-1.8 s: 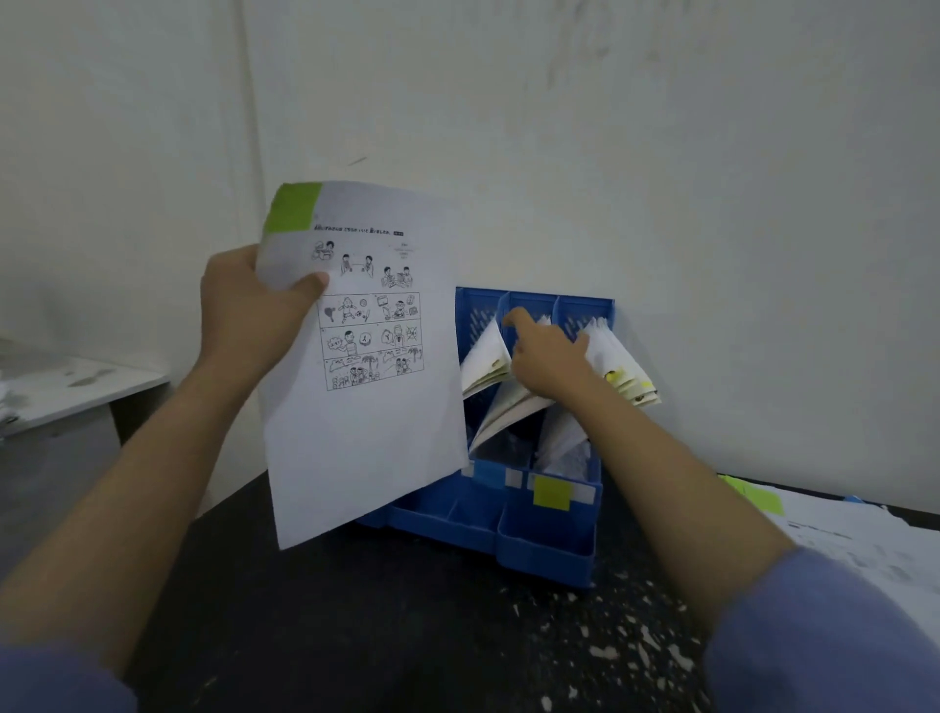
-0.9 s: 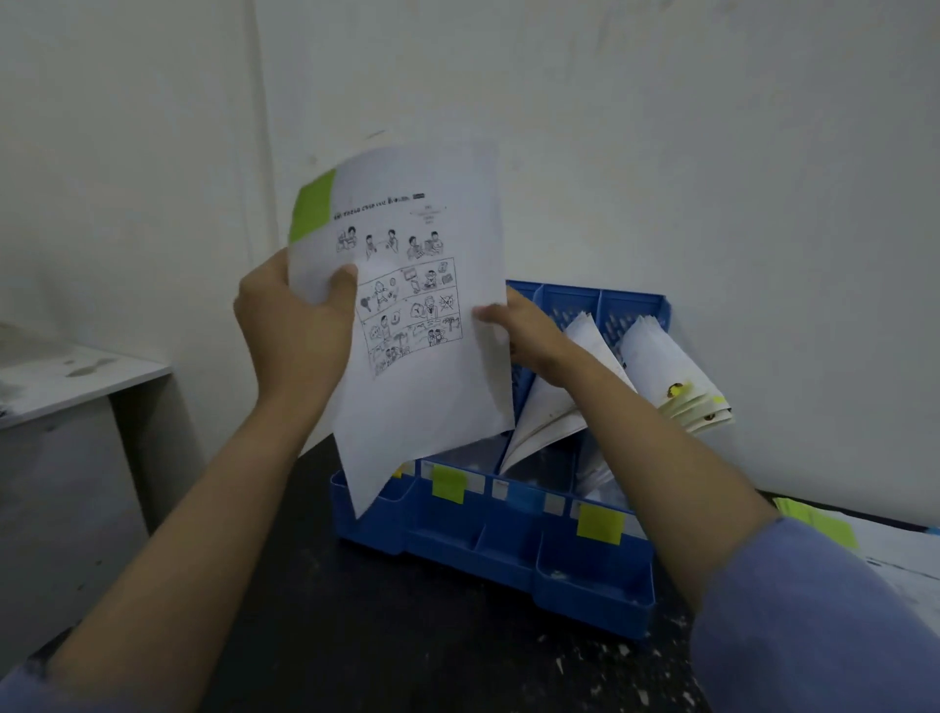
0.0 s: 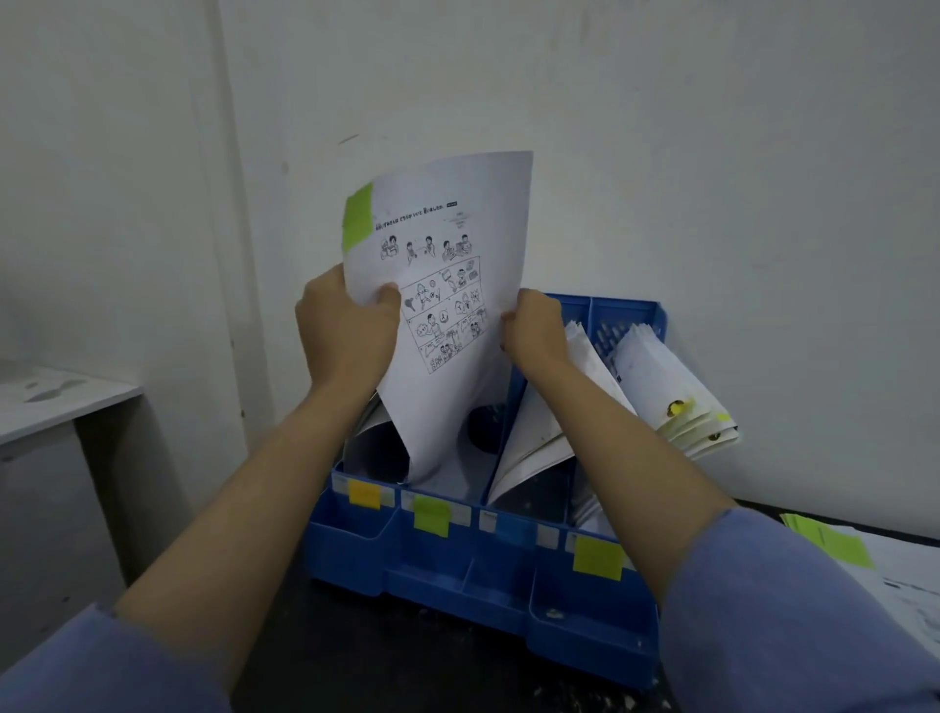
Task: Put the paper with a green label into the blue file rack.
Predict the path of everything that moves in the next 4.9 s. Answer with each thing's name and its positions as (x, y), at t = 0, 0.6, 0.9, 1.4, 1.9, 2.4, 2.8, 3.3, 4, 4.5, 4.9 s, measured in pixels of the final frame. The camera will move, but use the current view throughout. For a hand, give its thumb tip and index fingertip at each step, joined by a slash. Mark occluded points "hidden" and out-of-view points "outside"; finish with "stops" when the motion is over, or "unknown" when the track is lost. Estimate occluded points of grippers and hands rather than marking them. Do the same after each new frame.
green-labeled worksheet with cartoon figures: (438, 306) (434, 327) (436, 322) (458, 316) (478, 314) (478, 318) (451, 364) (455, 374) (440, 384) (440, 378) (438, 397)
left hand: (384, 281)/(386, 278) (390, 299)/(373, 292) (393, 290)/(381, 290) (430, 292)/(425, 301) (470, 408)/(438, 326) (426, 337)/(416, 296) (411, 320)/(409, 314) (417, 352)/(439, 339) (406, 337)/(401, 333) (394, 348)/(406, 306) (399, 332)/(418, 292)
right hand: (521, 317)/(514, 327) (506, 332)/(499, 324) (432, 342)/(460, 319) (417, 390)/(464, 325) (478, 356)/(473, 332) (461, 368)/(467, 320) (453, 460)/(440, 392) (444, 470)/(436, 398) (453, 476)/(457, 456) (432, 472)/(439, 477) (460, 365)/(464, 289)

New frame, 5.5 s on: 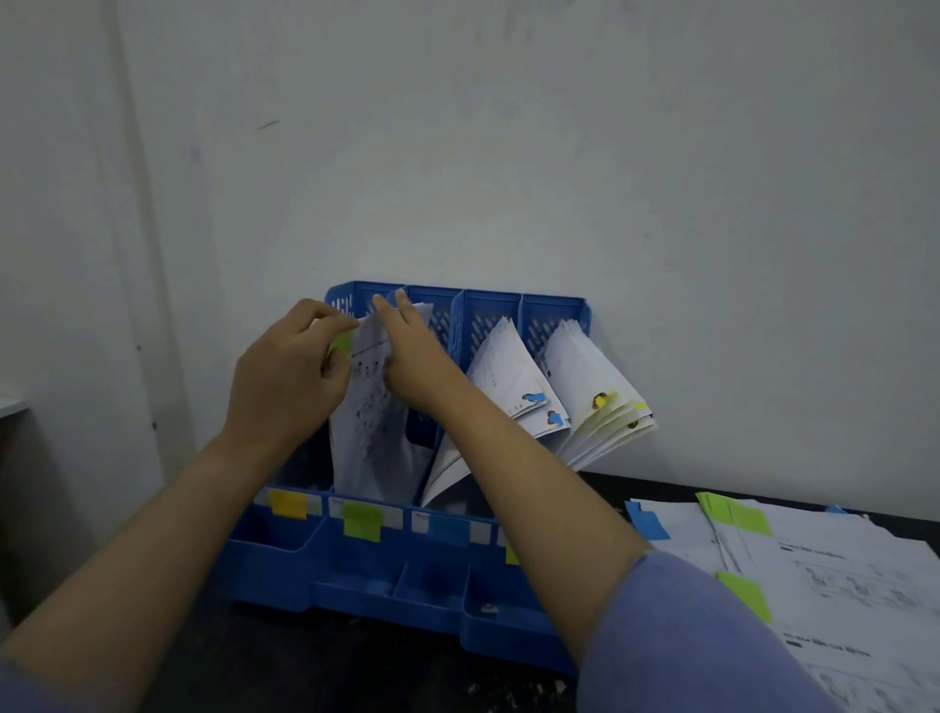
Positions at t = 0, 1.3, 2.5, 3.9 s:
green-labeled worksheet with cartoon figures: (370, 409) (431, 391) stops
green-labeled worksheets with nine-panel grid: (852, 662) outside outside outside
left hand: (335, 350)/(351, 322) (780, 620)/(740, 558) (799, 600)/(801, 598) (734, 585)/(733, 586)
right hand: (395, 363)/(380, 294) outside outside (773, 629)/(793, 625)

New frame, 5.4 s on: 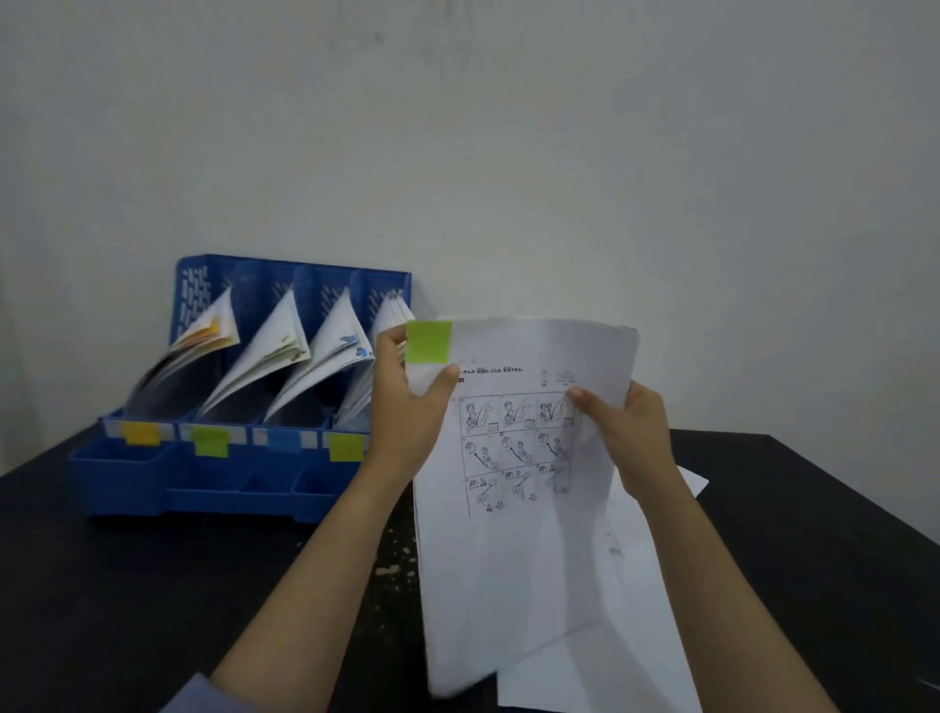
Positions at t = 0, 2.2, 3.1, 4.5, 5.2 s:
green-labeled worksheet with cartoon figures: (269, 350) hidden (172, 327) (172, 341) hidden
green-labeled worksheets with nine-panel grid: (517, 492) (207, 324) (211, 305) (236, 346) (224, 360)
left hand: (455, 361)/(427, 326) (171, 299)/(174, 289) (150, 301)/(165, 288) (153, 277)/(162, 284) (192, 301)/(178, 286)
right hand: (569, 384)/(574, 377) (204, 187)/(185, 189) (214, 177)/(182, 168) (194, 259)/(189, 257) (219, 294)/(196, 262)

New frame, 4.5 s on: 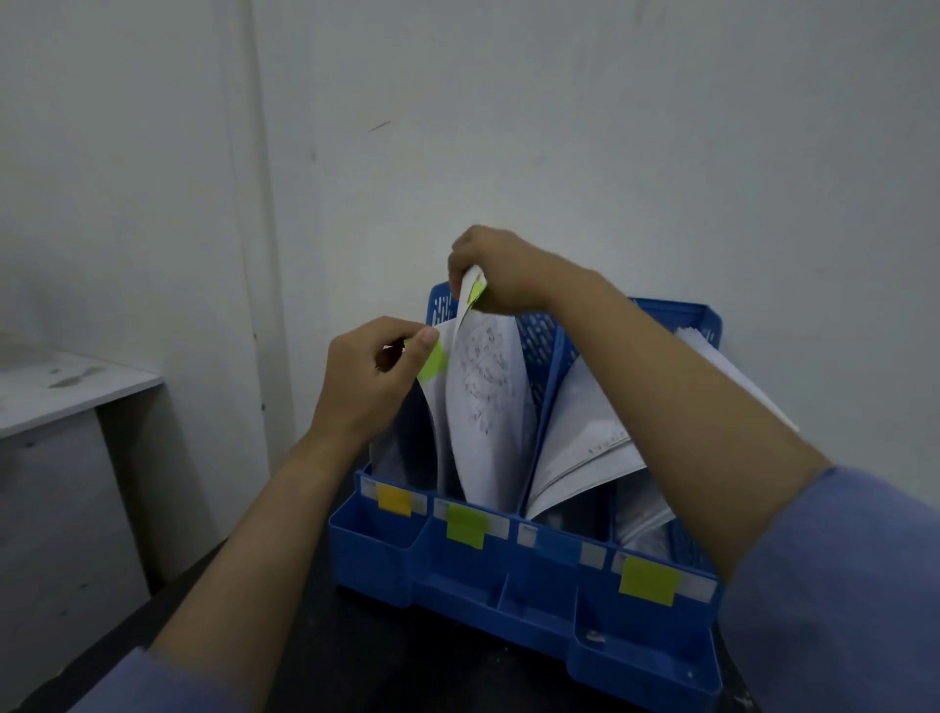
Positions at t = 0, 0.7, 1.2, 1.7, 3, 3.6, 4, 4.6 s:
green-labeled worksheets with nine-panel grid: (489, 397) (476, 414) (463, 417) (519, 379) (531, 415) stops
left hand: (436, 325)/(437, 330) (465, 352)/(451, 332) (436, 355)/(437, 321) (521, 377)/(518, 352) outside/(924, 678) outside outside/(905, 577) (918, 573)/(899, 573)
right hand: (464, 295)/(457, 292) (482, 336)/(461, 296) (465, 352)/(468, 305) (578, 364)/(575, 368) outside outside outside outside

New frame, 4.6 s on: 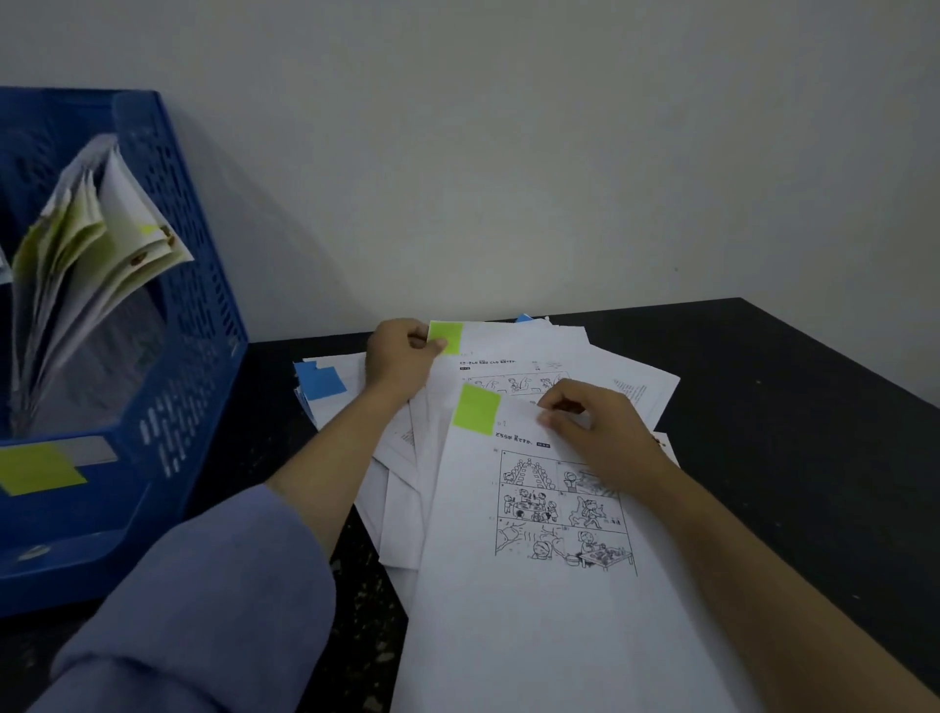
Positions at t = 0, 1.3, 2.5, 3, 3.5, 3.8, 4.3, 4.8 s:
green-labeled worksheets with six-panel comic: (555, 551) (177, 575) outside outside outside outside outside outside
left hand: (441, 341)/(433, 346) outside outside unknown
right hand: (538, 413)/(538, 416) outside outside unknown

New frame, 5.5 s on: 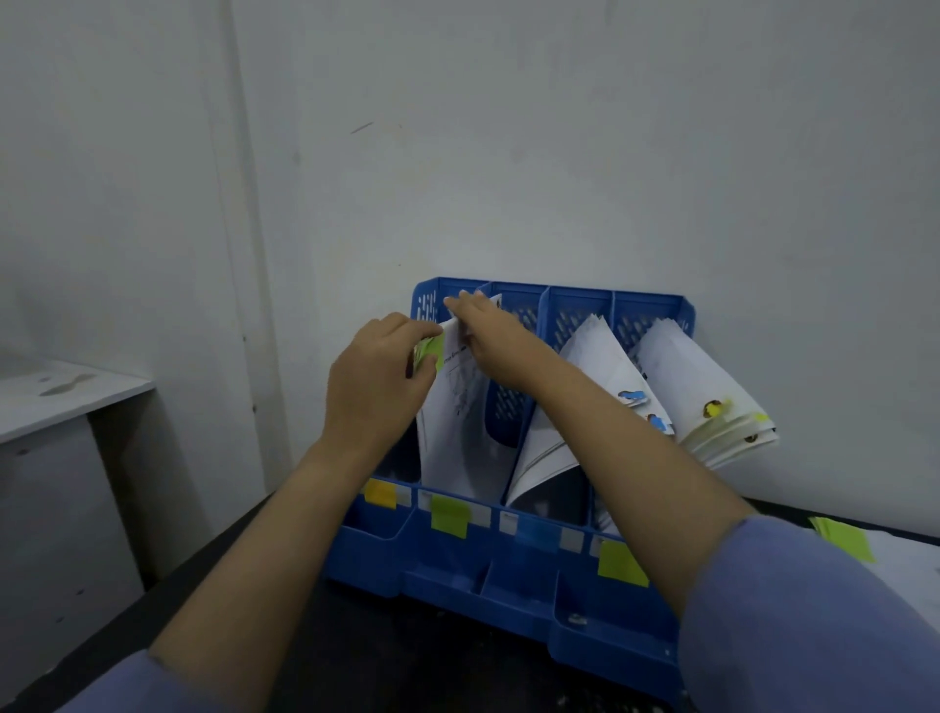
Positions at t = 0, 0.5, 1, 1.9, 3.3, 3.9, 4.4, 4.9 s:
green-labeled worksheets with six-panel comic: (461, 409) (517, 389) (514, 406) stops
green-labeled text documents with star emblem: (899, 573) (899, 573) (899, 573) outside hidden hidden outside outside
left hand: (429, 352)/(436, 328) (526, 364)/(526, 351) (925, 623)/(862, 559) (864, 637)/(788, 582) outside/(837, 681) outside/(884, 700) (839, 647)/(868, 679) (889, 702)/(842, 646)
right hand: (481, 335)/(451, 295) (655, 361)/(646, 361) outside outside outside outside outside outside

